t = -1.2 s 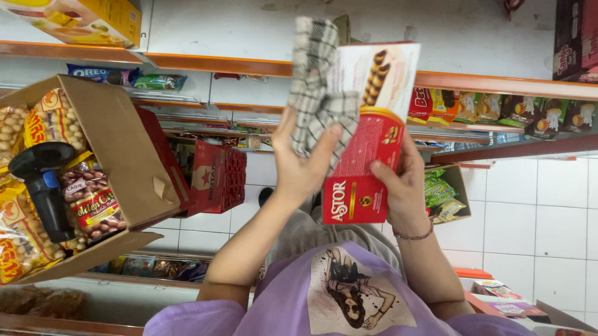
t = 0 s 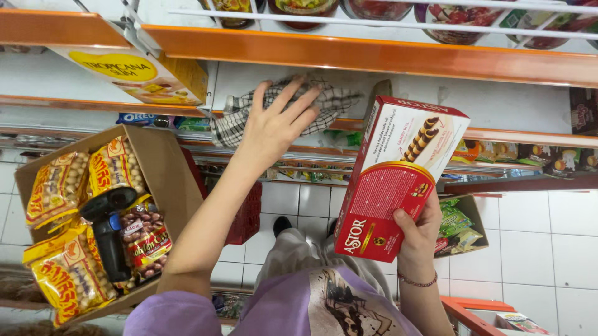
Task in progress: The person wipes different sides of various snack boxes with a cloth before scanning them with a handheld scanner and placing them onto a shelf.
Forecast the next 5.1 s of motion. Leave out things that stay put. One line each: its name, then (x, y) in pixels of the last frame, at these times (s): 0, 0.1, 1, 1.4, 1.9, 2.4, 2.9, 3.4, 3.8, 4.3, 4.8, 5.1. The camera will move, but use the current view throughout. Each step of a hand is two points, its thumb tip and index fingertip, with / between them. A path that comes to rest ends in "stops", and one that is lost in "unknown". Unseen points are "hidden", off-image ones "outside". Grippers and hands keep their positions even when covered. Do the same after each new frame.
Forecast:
red and white Astor wafer box: (397, 177) (391, 177) (297, 168) (203, 210) (214, 187) (189, 183) (199, 198) (199, 193) (213, 173) (213, 186) (358, 199) (524, 220)
black and white checkered cloth: (285, 108) (281, 105) (317, 127) stops
black handheld barcode scanner: (108, 229) (108, 229) (108, 229) (108, 229) (132, 253) (152, 240) (106, 293) (92, 281) (127, 238) (124, 255) (124, 255) hidden
left hand: (300, 120)/(313, 108) (302, 122)/(319, 112) (316, 228)/(235, 140) (198, 241)/(218, 199) (160, 247)/(127, 235) (174, 253)/(141, 255) (140, 287)/(113, 286) (130, 287)/(109, 279) (158, 244)/(114, 249) (178, 269)/(126, 226) (360, 263)/(304, 188) (524, 277)/(501, 195)
right hand: (395, 207)/(412, 176) (390, 207)/(407, 175) (314, 230)/(342, 172) (306, 235)/(280, 186) (283, 223)/(277, 191) (250, 210)/(251, 178) (247, 205)/(238, 184) (246, 210)/(240, 184) (265, 206)/(272, 173) (274, 234)/(267, 198) (402, 296)/(407, 210) (519, 321)/(541, 244)

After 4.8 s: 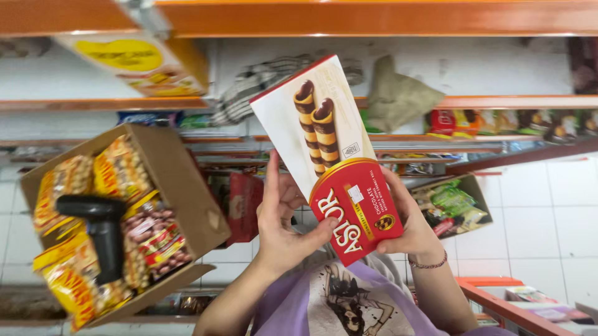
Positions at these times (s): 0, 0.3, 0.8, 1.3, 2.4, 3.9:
red and white Astor wafer box: (329, 161) (487, 168) outside outside outside outside
left hand: (332, 218)/(272, 150) (487, 217)/(461, 142) (591, 244)/outside outside (559, 61)/(562, 32) (563, 64)/(567, 35)
right hand: (378, 250)/(380, 171) (489, 264)/(507, 192) outside outside outside outside

